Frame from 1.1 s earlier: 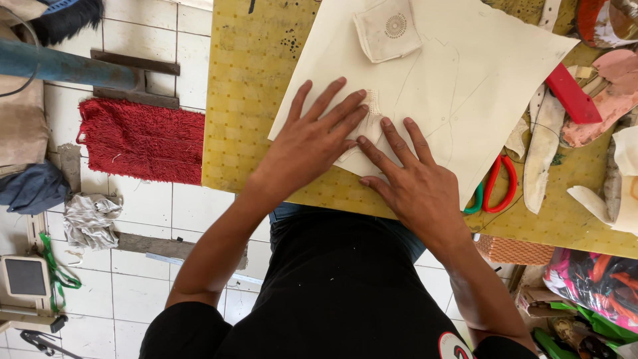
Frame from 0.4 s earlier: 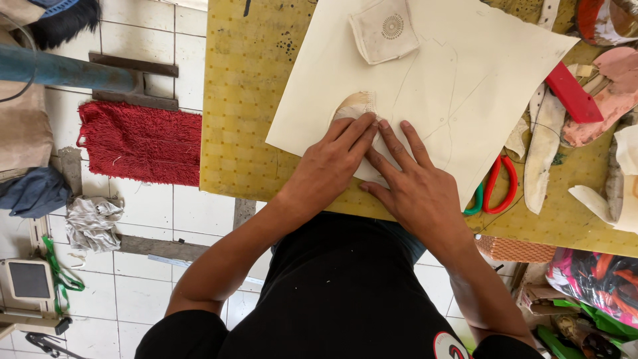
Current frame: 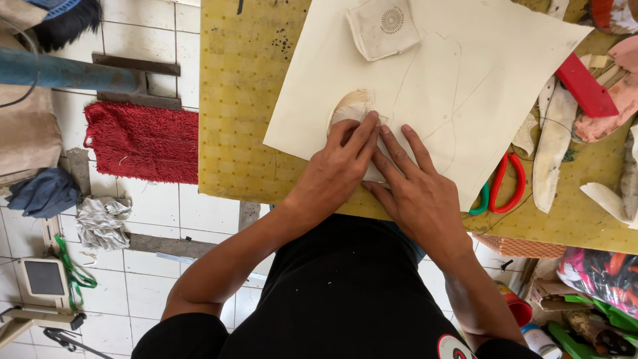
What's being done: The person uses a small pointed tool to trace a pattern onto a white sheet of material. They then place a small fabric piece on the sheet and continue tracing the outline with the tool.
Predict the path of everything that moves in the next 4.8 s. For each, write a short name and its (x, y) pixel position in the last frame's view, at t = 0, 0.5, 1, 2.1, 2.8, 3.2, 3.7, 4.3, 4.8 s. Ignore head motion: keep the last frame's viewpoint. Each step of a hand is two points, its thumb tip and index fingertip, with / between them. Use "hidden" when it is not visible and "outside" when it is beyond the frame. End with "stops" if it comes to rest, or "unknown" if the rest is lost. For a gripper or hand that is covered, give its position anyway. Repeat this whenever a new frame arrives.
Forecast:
thin yellow pointed tracing tool: hidden hidden (394, 175) (430, 96) (406, 99) (395, 94) (417, 92) (416, 111) (416, 112)
left hand: (362, 154)/(379, 133) (357, 158)/(377, 130) (365, 161)/(383, 129) (356, 158)/(381, 126) (368, 155)/(380, 126) (367, 155)/(380, 124) (358, 152)/(378, 124) (362, 150)/(381, 125) (364, 135)/(377, 129)
right hand: (364, 187)/(368, 148) (378, 179)/(384, 148) (382, 171)/(386, 141) (428, 105)/(412, 101) (423, 127)/(380, 119) (405, 122)/(374, 108) (411, 108)/(391, 86) (412, 111)/(407, 119) (410, 111)/(406, 117)

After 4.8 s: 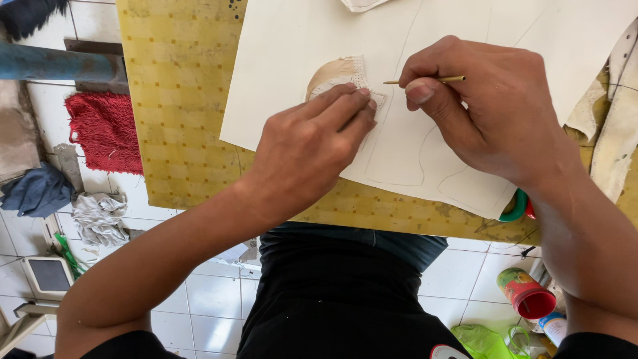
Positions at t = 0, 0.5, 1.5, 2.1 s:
thin yellow pointed tracing tool: (425, 81) (425, 78) (418, 82) (409, 86)
right hand: (415, 81)/(410, 91) (417, 79)/(410, 93) (412, 87)/(402, 92) (406, 91)/(398, 96)

